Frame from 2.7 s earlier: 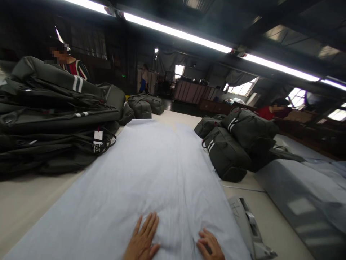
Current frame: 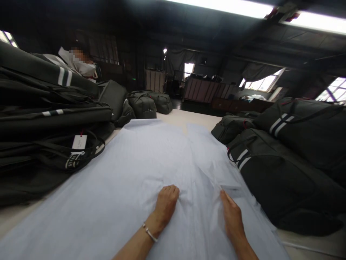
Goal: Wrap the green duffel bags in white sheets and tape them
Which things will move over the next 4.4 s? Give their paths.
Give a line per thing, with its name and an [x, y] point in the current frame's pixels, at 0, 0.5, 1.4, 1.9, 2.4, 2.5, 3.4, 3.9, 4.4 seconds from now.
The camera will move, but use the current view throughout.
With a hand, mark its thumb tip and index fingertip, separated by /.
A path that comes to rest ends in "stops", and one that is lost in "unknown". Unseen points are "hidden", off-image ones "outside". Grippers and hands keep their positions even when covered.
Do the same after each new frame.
white wrapping sheet: [135, 188] [127, 191] [133, 183] [134, 183] [137, 179] stops
left hand: [174, 193]/[178, 194] [158, 182]/[160, 187] [171, 193]/[172, 180] [157, 221]/[158, 220] [174, 206]/[179, 176] [174, 207]/[177, 180] [182, 184]/[183, 170] [181, 194]/[180, 176] [174, 210]/[174, 186]
right hand: [221, 190]/[218, 188] [203, 188]/[201, 185] [177, 189]/[178, 176] [179, 201]/[180, 191] [176, 216]/[183, 199] [174, 216]/[183, 200] [179, 218]/[182, 199] [180, 195]/[189, 185] [180, 189]/[189, 177]

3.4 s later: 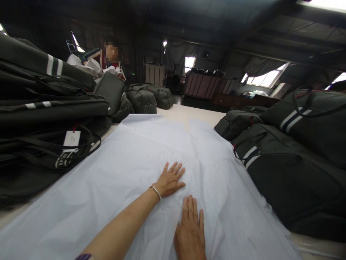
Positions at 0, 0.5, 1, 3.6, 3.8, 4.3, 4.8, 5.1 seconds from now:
strip of clear tape: hidden hidden hidden hidden outside outside [258, 226] [188, 156]
left hand: [185, 184]/[185, 169] [184, 196]/[183, 175] [177, 214]/[177, 186] [178, 195]/[183, 183] [178, 193]/[183, 183] [178, 199]/[186, 186] [179, 199]/[186, 186] [183, 201]/[187, 186]
right hand: [182, 222]/[185, 200] [184, 197]/[193, 185] [183, 189]/[193, 176] outside unknown

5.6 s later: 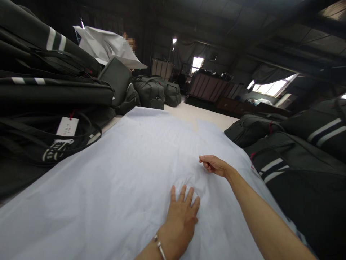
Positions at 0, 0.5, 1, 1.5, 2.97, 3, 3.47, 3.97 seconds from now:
strip of clear tape: [197, 159] [196, 164] [212, 162] [207, 168] [205, 167] stops
left hand: [200, 218]/[201, 199] [199, 218]/[199, 198] [199, 219]/[201, 199] [207, 217]/[199, 202] [197, 186]/[202, 168] stops
right hand: [199, 157]/[201, 162] [196, 167]/[205, 168] [215, 160]/[213, 163] [216, 178]/[207, 167] [208, 173]/[206, 165] [208, 173]/[207, 165] [222, 172]/[213, 166] [204, 156]/[210, 151]

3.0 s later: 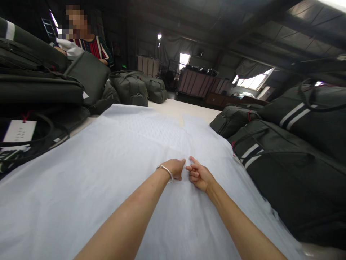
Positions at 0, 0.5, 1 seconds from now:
right hand: [191, 166]/[190, 158] [205, 163]/[197, 158] [187, 150]/[193, 145]

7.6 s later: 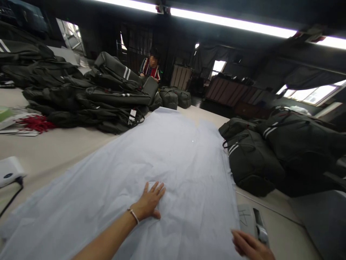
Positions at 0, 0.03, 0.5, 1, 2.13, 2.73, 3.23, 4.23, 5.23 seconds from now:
white wrapping sheet: [135, 173] [135, 173] [135, 173] [135, 173] [100, 217] [101, 217] [114, 199] [129, 184] [129, 184]
white wrapping sheet: [208, 184] [208, 184] [208, 184] [208, 184] [192, 252] [199, 252] [210, 212] stops
left hand: [158, 220]/[166, 191] [158, 220]/[166, 190] [159, 223]/[165, 192] [155, 219]/[165, 190] outside outside outside outside/[136, 222] outside/[123, 221]
right hand: [221, 214]/[220, 214] [221, 214]/[220, 214] [180, 165]/[182, 166] [184, 168]/[189, 162] outside outside outside unknown

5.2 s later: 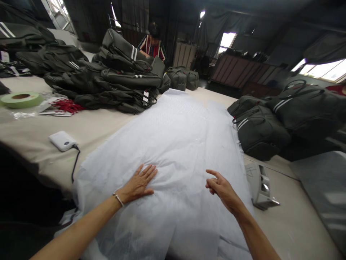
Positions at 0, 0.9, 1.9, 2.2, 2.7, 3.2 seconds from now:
left hand: [153, 193]/[157, 171] [160, 178]/[162, 161] [143, 157]/[142, 148] [66, 181]/[67, 175] outside/[138, 218] [132, 245]/[149, 243]
right hand: [207, 178]/[206, 172] [192, 154]/[197, 147] [184, 185]/[182, 169] [178, 201]/[178, 182] outside/[166, 256] outside/[225, 257]

